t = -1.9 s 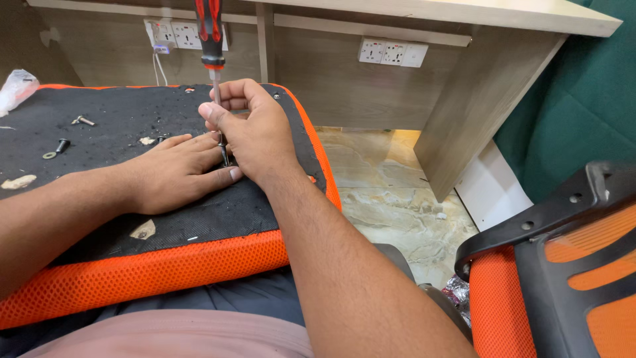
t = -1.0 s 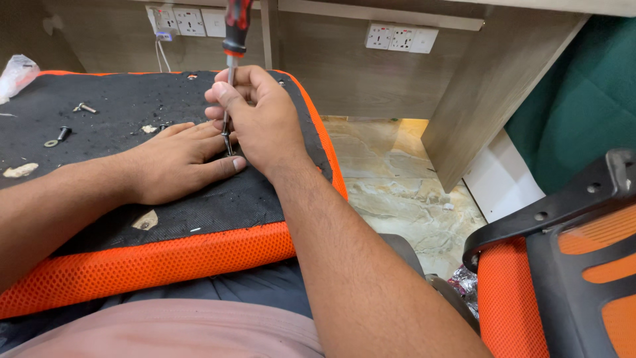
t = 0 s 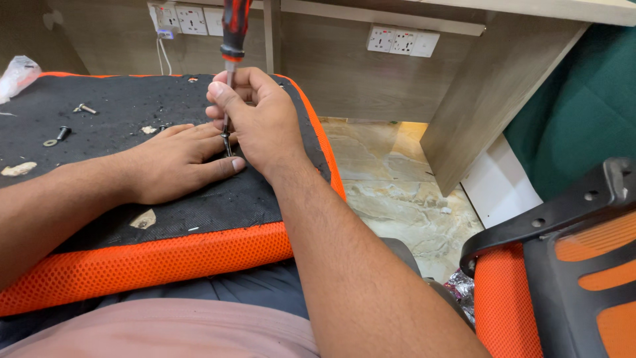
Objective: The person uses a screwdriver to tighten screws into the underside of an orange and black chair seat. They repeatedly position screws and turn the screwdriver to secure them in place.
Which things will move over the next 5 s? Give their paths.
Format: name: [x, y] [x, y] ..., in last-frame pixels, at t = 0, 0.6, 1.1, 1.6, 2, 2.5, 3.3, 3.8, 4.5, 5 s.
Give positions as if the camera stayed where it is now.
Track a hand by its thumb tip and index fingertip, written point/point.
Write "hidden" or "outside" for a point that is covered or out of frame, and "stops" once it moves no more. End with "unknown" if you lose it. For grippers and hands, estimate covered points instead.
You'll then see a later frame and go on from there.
left hand: [238, 166]/[247, 138] [239, 165]/[240, 153] [240, 165]/[240, 153] [240, 167]/[245, 154] [243, 166]/[240, 155] [240, 164]/[247, 151] [241, 165]/[231, 161] [239, 167]/[231, 161] [243, 164]/[238, 156] [240, 165]/[231, 160]
right hand: [218, 83]/[215, 80] [217, 83]/[214, 75] [229, 85]/[216, 76] [232, 82]/[216, 71] [223, 81]/[211, 76] [230, 85]/[216, 78] [222, 85]/[217, 78] [236, 87]/[221, 82] [218, 89]/[221, 89] [226, 90]/[216, 80]

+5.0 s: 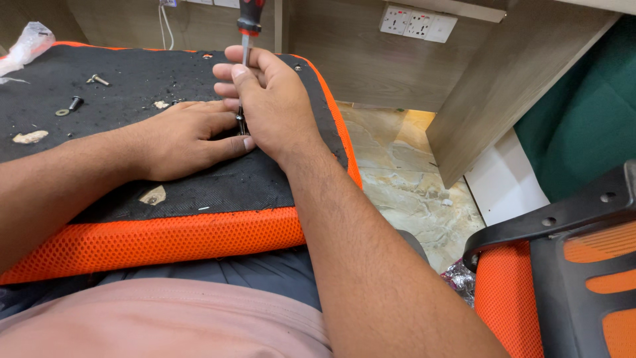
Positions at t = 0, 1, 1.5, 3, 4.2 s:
red and black screwdriver: [248, 34] [247, 35] [244, 35] [243, 41] [228, 43]
left hand: [248, 144]/[238, 138] [253, 147]/[238, 142] [248, 144]/[251, 132] stops
right hand: [237, 62]/[227, 51] [239, 62]/[230, 54] [235, 62]/[227, 57] [231, 75]/[238, 73] [224, 76]/[227, 68]

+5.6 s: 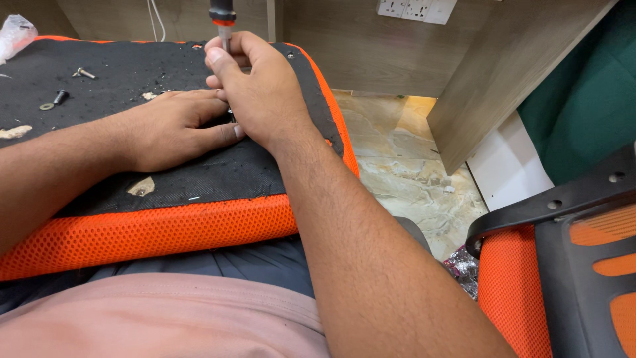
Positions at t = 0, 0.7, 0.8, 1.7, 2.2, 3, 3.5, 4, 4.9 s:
red and black screwdriver: [224, 24] [225, 26] [233, 28] [227, 26] [225, 29] [227, 30] [235, 33] [218, 32] [219, 30]
left hand: [243, 134]/[237, 120] [243, 131]/[245, 110] [244, 135]/[241, 118] [245, 134]/[246, 109] [245, 134]/[247, 107] [243, 134]/[240, 119] [244, 134]/[237, 125] [242, 132]/[242, 119] [243, 133]/[239, 118]
right hand: [214, 52]/[211, 50] [217, 63]/[225, 62] [220, 51]/[213, 46] [218, 48]/[210, 43] [219, 56]/[209, 52] [220, 50]/[208, 43] [224, 54]/[214, 40] [216, 63]/[216, 54] [214, 65]/[213, 60]

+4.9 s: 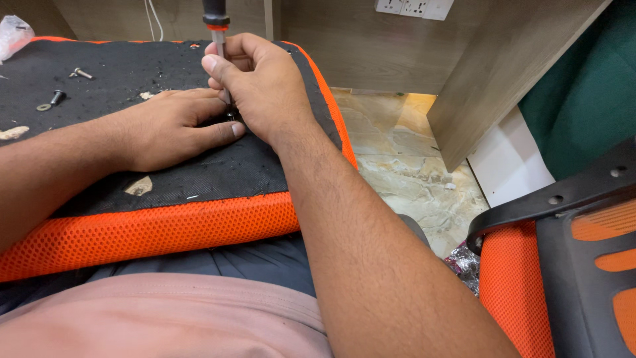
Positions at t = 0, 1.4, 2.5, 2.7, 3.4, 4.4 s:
red and black screwdriver: [218, 29] [234, 36] [234, 36] [225, 38] [227, 35] [222, 38]
left hand: [242, 132]/[238, 117] [243, 134]/[245, 107] [240, 133]/[245, 108] [240, 135]/[241, 116] [210, 101]/[183, 112] [210, 110]/[186, 126]
right hand: [213, 64]/[212, 59] [216, 50]/[214, 47] [221, 68]/[217, 62] [214, 65]/[201, 56] [216, 63]/[220, 60] [217, 68]/[220, 63]

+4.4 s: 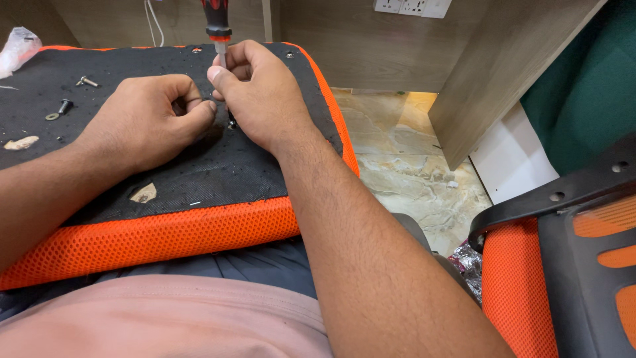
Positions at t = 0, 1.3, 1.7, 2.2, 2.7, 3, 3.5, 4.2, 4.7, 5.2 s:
red and black screwdriver: [221, 40] [239, 44] [236, 41] [246, 40] [224, 40] [228, 39] [225, 40] [233, 42] [230, 39] [224, 41]
left hand: [210, 112]/[187, 129] [199, 101]/[201, 103] [203, 101]/[202, 104] [197, 86]/[188, 91] [195, 86]/[175, 114] [194, 82]/[198, 105] [204, 103]/[177, 115] [227, 126]/[214, 138] [230, 132]/[226, 130] [229, 128]/[219, 130]
right hand: [216, 70]/[219, 65] [214, 94]/[213, 96] [212, 94]/[216, 99] [218, 83]/[224, 90] [215, 76]/[216, 82] [217, 68]/[220, 71] [217, 67]/[224, 71] [220, 63]/[214, 60] stops

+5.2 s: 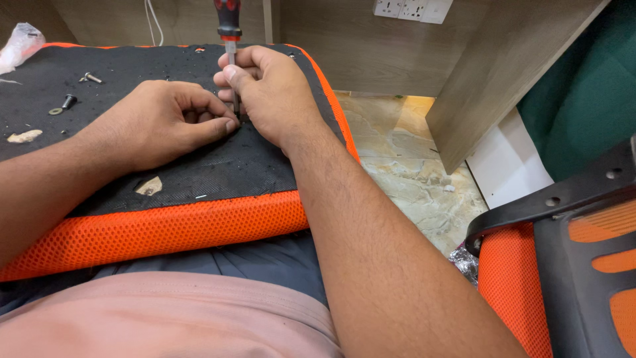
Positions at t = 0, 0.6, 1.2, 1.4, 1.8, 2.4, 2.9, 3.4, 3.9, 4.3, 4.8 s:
left hand: [233, 127]/[223, 129] [225, 124]/[213, 126] [225, 122]/[216, 128] [224, 122]/[216, 126] [223, 122]/[218, 126] [218, 110]/[215, 111] [204, 99]/[177, 111] [189, 102]/[177, 114] [212, 110]/[197, 120] [232, 124]/[218, 124] [239, 122]/[234, 118]
right hand: [226, 64]/[221, 62] [225, 76]/[233, 72] [225, 67]/[221, 68] [226, 70]/[223, 68] [225, 68]/[216, 66] [224, 88]/[227, 76] [227, 75]/[227, 73] [229, 72]/[228, 69] [229, 74]/[218, 70] [230, 74]/[222, 73] [217, 52]/[220, 58]

